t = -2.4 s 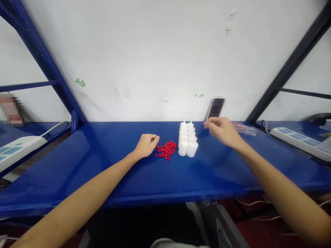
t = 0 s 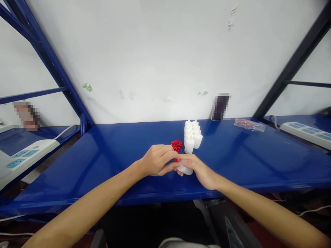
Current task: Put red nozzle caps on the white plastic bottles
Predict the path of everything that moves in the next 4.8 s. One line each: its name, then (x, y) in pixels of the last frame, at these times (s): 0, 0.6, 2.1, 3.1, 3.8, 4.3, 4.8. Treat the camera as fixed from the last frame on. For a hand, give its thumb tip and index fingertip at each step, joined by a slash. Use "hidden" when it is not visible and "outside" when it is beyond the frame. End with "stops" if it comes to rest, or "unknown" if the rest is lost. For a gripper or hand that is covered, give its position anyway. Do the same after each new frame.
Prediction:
stack of white nozzle caps: (187, 169) (188, 171) (200, 162) hidden (177, 159) (175, 160) (176, 162)
white nozzle cap: (183, 165) (183, 167) (147, 137) stops
white nozzle cap: hidden hidden (199, 161) hidden (175, 153) stops
small red nozzle tip: (177, 160) (177, 161) (146, 133) stops
left hand: (179, 166)/(178, 161) (179, 168)/(178, 162) (147, 133)/(142, 138) (162, 146)/(164, 147) (173, 148)/(170, 143) (171, 147)/(170, 144) (174, 148)/(171, 142)
right hand: (180, 160)/(179, 173) (177, 158)/(177, 175) (184, 168)/(192, 169) (191, 167)/(189, 172) (173, 140)/(169, 159) stops

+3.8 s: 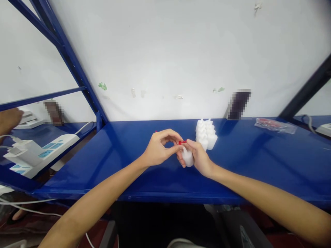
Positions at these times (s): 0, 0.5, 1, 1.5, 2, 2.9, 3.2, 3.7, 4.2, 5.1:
stack of white nozzle caps: (188, 159) (186, 160) (187, 162) (192, 165) (187, 169) (192, 161) (194, 159) (195, 151) (195, 162) hidden
white nozzle cap: (187, 153) (184, 153) (186, 154) (189, 157) (152, 129) (159, 134) (158, 131) stops
white nozzle cap: hidden hidden hidden hidden hidden hidden hidden (195, 149) (193, 158) (181, 151)
small red nozzle tip: (181, 143) (183, 141) (185, 144) (161, 131) (148, 124) (155, 126) (158, 127) stops
small red nozzle tip: hidden hidden hidden hidden hidden hidden hidden (174, 145) (183, 147) hidden
left hand: (185, 148)/(181, 143) (183, 147)/(182, 143) (186, 148)/(182, 141) (189, 152)/(189, 147) (151, 125)/(149, 124) (160, 129)/(155, 139) (174, 142)/(169, 147) (174, 145)/(173, 147) (180, 150)/(184, 148) (185, 158)/(184, 158)
right hand: (184, 139)/(179, 158) (183, 137)/(179, 156) (183, 138)/(180, 156) (184, 148)/(184, 157) (175, 160)/(176, 169) (190, 161)/(189, 161) (193, 159)/(191, 160) (183, 152)/(183, 153) (182, 148)/(181, 150) (185, 157)/(181, 152)

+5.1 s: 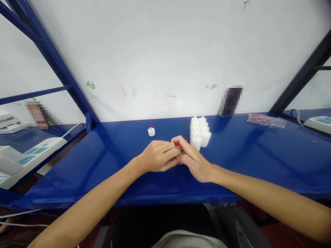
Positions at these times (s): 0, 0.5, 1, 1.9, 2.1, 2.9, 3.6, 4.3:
white nozzle cap: (174, 151) (169, 147) (150, 124) (150, 124) (148, 120) (152, 125) stops
small red nozzle tip: hidden hidden hidden hidden hidden hidden (168, 152) (179, 149)
left hand: (179, 158)/(178, 158) (164, 143)/(163, 147) (147, 124)/(148, 123) (148, 123)/(147, 119) (147, 121)/(145, 120) (149, 123)/(152, 122) (150, 123)/(151, 124) (182, 151)/(181, 151)
right hand: (179, 157)/(174, 152) (171, 151)/(168, 140) (175, 155)/(172, 155) (176, 155)/(175, 156) (175, 155)/(173, 155) (172, 156)/(170, 156) (169, 155)/(168, 155) (180, 149)/(176, 140)

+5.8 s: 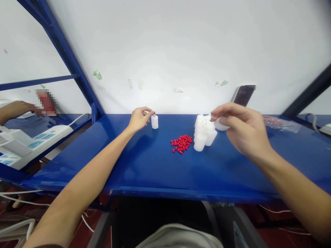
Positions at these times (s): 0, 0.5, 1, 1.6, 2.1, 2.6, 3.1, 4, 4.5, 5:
stack of white nozzle caps: (221, 124) (214, 114) (209, 125) hidden hidden hidden hidden hidden hidden hidden
stack of white nozzle caps: (200, 142) (200, 142) (200, 142) (200, 142) (200, 148) (184, 168) (187, 171) (192, 162) (188, 165) (194, 167)
white nozzle cap: hidden hidden hidden hidden (201, 140) (185, 161) (187, 167) (187, 155) (186, 158) (191, 159)
small red nozzle tip: hidden hidden hidden hidden (176, 142) hidden hidden hidden hidden (188, 155)
left hand: (155, 113)/(154, 115) (170, 136)/(168, 138) (177, 152)/(173, 149) (175, 153)/(174, 153) (175, 145)/(175, 145) (175, 138)/(172, 142) (173, 134)/(172, 138) (181, 149)/(186, 150) (184, 155)/(187, 152) (185, 159)/(193, 152)
right hand: (217, 119)/(212, 115) (211, 106)/(201, 110) (198, 128)/(194, 116) (213, 119)/(218, 124) (197, 138)/(201, 141) (181, 163)/(179, 168) (182, 174)/(177, 173) (179, 157)/(179, 162) (178, 160)/(180, 169) (181, 164)/(179, 165)

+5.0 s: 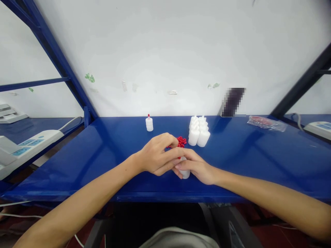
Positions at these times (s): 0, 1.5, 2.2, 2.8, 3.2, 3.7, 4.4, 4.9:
stack of white nozzle caps: (185, 170) (179, 166) (181, 169) (184, 153) (181, 147) (183, 153) (189, 155) (189, 159)
white nozzle cap: (183, 162) (161, 136) (148, 116) stops
white nozzle cap: hidden (178, 164) (181, 166) (183, 148) (180, 145) (183, 146) (191, 150) (187, 148)
small red nozzle tip: (180, 158) (160, 132) (147, 111) stops
small red nozzle tip: hidden hidden hidden hidden (168, 145) (176, 133) (184, 137) (182, 134)
left hand: (178, 161)/(186, 154) (163, 136)/(163, 135) (152, 113)/(149, 114) (165, 145)/(169, 138) (165, 145)/(169, 145) (178, 138)/(176, 136) (184, 138)/(183, 136) (182, 137)/(181, 135)
right hand: (175, 166)/(172, 168) (172, 171)/(169, 171) (173, 177)/(170, 174) (177, 147)/(174, 147) (174, 149)/(171, 151) (175, 146)/(175, 151) (190, 129)/(185, 157) (182, 141)/(176, 151)

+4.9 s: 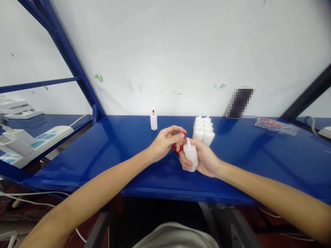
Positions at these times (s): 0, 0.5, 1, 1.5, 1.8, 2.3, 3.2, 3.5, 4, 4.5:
stack of white nozzle caps: (191, 159) (192, 160) (193, 161) (190, 159) (194, 162) (191, 163) (185, 169) (186, 170) (188, 168) (190, 163)
white nozzle cap: (190, 148) (192, 150) (191, 151) (191, 150) (192, 153) (166, 126) (161, 130) stops
small red nozzle tip: (185, 134) (190, 143) (190, 142) (190, 142) (179, 132) (167, 120) (161, 125) stops
left hand: (185, 137)/(185, 135) (191, 146)/(191, 144) (191, 144)/(190, 143) (191, 144)/(191, 143) (193, 149)/(193, 148) (168, 121)/(168, 122) (163, 135)/(163, 130) (163, 134)/(165, 129) (169, 142)/(177, 142) (171, 144)/(177, 144)
right hand: (185, 141)/(179, 150) (186, 139)/(182, 154) (187, 141)/(185, 155) (192, 136)/(183, 152) (187, 146)/(189, 162) (177, 150)/(181, 160) (182, 172)/(181, 176) (181, 172)/(185, 178) (184, 168)/(187, 176) (183, 163)/(189, 170)

